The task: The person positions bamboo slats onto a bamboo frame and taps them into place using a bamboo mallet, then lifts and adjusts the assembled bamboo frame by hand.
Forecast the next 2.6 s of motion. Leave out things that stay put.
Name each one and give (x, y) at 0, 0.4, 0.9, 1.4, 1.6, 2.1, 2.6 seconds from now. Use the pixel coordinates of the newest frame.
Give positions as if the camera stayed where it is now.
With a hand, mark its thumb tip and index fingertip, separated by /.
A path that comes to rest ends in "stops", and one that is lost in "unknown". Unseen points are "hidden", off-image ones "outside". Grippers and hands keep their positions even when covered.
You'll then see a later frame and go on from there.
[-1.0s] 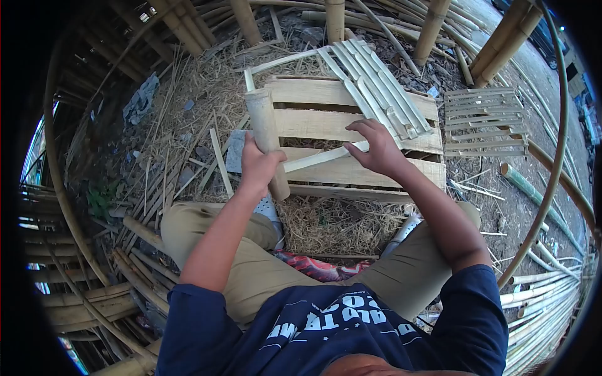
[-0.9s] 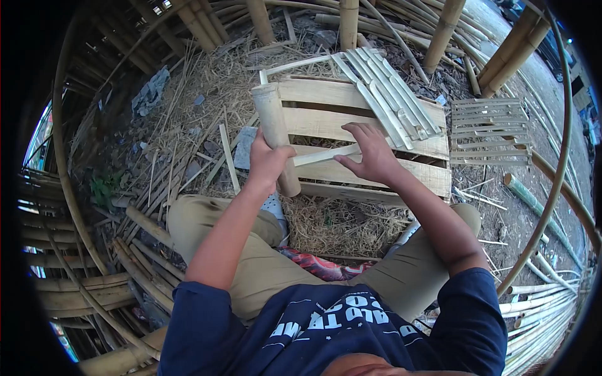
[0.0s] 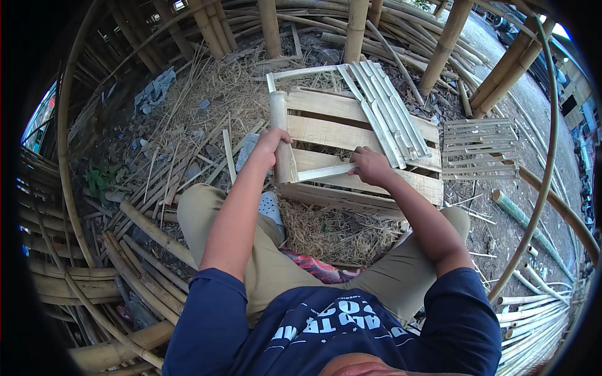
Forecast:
thick bamboo mallet: (281, 134) (277, 133) (283, 162) (290, 175) (291, 171) (298, 161) (348, 148)
partly slatted bamboo frame: (348, 119) (349, 118) (347, 136) (346, 143) (347, 144) (349, 147) (364, 151)
left hand: (288, 138)/(288, 136) (284, 130)/(284, 126) (292, 167)/(291, 160) (301, 183)/(298, 174) (302, 180)/(298, 170) (311, 173)/(305, 159) (365, 152)/(349, 131)
right hand: (350, 173)/(354, 163) (355, 175)/(358, 164) (374, 192)/(373, 180) (378, 203)/(375, 193) (381, 202)/(376, 191) (390, 194)/(389, 183) (436, 172)/(437, 165)

